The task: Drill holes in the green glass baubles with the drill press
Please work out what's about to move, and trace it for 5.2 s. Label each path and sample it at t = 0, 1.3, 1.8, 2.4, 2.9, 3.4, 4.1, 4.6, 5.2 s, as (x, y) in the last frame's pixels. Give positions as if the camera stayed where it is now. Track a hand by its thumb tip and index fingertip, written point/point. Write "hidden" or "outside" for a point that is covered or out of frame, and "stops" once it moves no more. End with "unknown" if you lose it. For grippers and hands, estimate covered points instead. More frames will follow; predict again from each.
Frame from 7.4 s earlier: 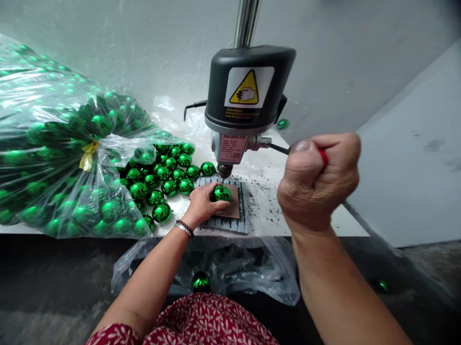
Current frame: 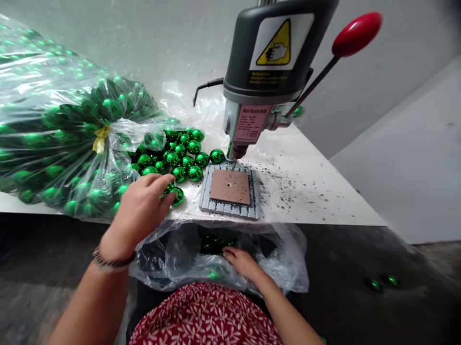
drill press lever with red knob: (357, 34) (357, 34) (357, 34) (357, 34) (349, 40) (370, 73) (353, 131) (328, 162) (370, 78)
green glass bauble: (175, 196) (224, 177) (230, 179) (232, 180) (232, 181) (232, 181) (233, 182) (232, 181) (227, 205)
left hand: (173, 196)/(173, 181) (231, 180)/(226, 172) (235, 182)/(229, 167) (239, 187)/(232, 168) (239, 188)/(232, 170) (239, 189)/(233, 171) (239, 191)/(232, 171) (238, 191)/(233, 173) (233, 218)/(229, 191)
right hand: (222, 254)/(223, 252) (226, 250)/(226, 249) (227, 251)/(227, 250) (265, 242)/(253, 245) outside/(337, 40) (363, 36)/(340, 77) (334, 114)/(324, 129) (307, 155)/(307, 155) (371, 43)/(340, 69)

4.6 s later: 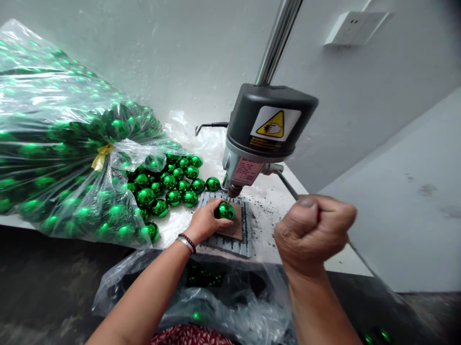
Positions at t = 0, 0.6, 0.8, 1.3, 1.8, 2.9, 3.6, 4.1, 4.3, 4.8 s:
drill press lever with red knob: (316, 215) (346, 153) (344, 153) (346, 154) (344, 155) (345, 153) (346, 144) (339, 115) (340, 120) (343, 182)
green glass bauble: (225, 211) (218, 237) (208, 235) (199, 288) hidden hidden hidden hidden hidden hidden
green glass bauble: (189, 198) (189, 198) (191, 197) (190, 202) (207, 210) (217, 204) (223, 208) (225, 211) stops
left hand: (231, 223)/(227, 203) (224, 255)/(222, 223) (195, 202)/(197, 193) (192, 211)/(188, 192) (209, 208)/(209, 205) (224, 208)/(215, 195) (229, 215)/(218, 200) (231, 220)/(229, 205) stops
right hand: (297, 207)/(298, 206) (346, 132)/(323, 141) (343, 133)/(322, 141) (348, 131)/(322, 143) (350, 131)/(336, 152) (340, 131)/(348, 150) (342, 124)/(356, 144) (336, 95)/(343, 119) (340, 99)/(343, 123) (335, 167)/(323, 175)

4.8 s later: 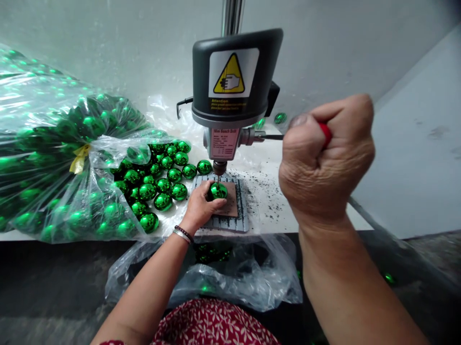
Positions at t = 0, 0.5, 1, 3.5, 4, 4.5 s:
drill press lever with red knob: (322, 134) (316, 151) (306, 167) hidden hidden hidden
green glass bauble: (218, 193) (218, 193) (217, 192) (196, 301) (213, 290) (223, 282)
green glass bauble: hidden hidden hidden (200, 257) (194, 267) (194, 264)
open clear plastic bag: (205, 269) (205, 269) (205, 269) (205, 269) (197, 260) (199, 258)
left hand: (225, 200)/(220, 186) (224, 200)/(220, 187) (224, 200)/(219, 187) (201, 251)/(203, 252) (198, 260)/(203, 271) (192, 258)/(200, 269)
right hand: (304, 117)/(297, 131) (296, 141)/(291, 145) (289, 159)/(284, 160) (210, 276)/(210, 267) (204, 302)/(202, 283) (218, 295)/(219, 275)

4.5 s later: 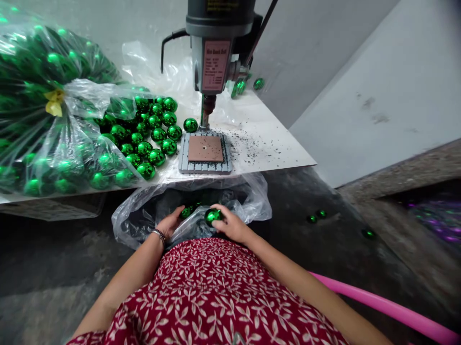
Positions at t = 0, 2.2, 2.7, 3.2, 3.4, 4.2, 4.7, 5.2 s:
green glass bauble: (187, 212) (170, 208) (171, 218) (190, 180) (190, 166) (196, 140) (203, 141) (205, 142)
left hand: (185, 208)/(193, 215) (178, 205)/(175, 205) (178, 213)/(175, 216) (191, 183)/(192, 175) (183, 159)/(193, 166) (203, 140)/(197, 137) (209, 147)/(201, 133) (212, 149)/(206, 133)
right hand: (210, 225)/(209, 214) (199, 247)/(198, 240) (223, 224)/(225, 217) (217, 223)/(219, 227) (214, 186)/(209, 187) (223, 151)/(217, 156) (222, 154)/(217, 159) (233, 135)/(228, 140)

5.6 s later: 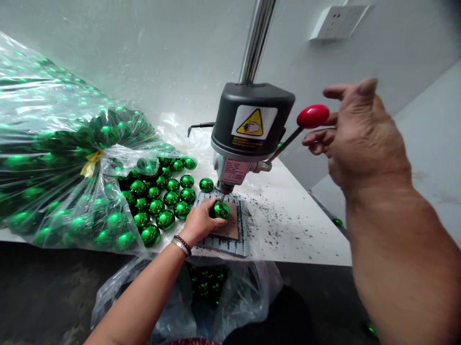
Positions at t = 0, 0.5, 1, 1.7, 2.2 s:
drill press lever with red knob: (313, 117) (307, 116) (331, 164) (311, 197) (300, 214)
right hand: (370, 79)/(321, 94) (308, 83)/(293, 123) (306, 146)/(307, 166) (295, 183)/(295, 189) (288, 194)/(289, 197)

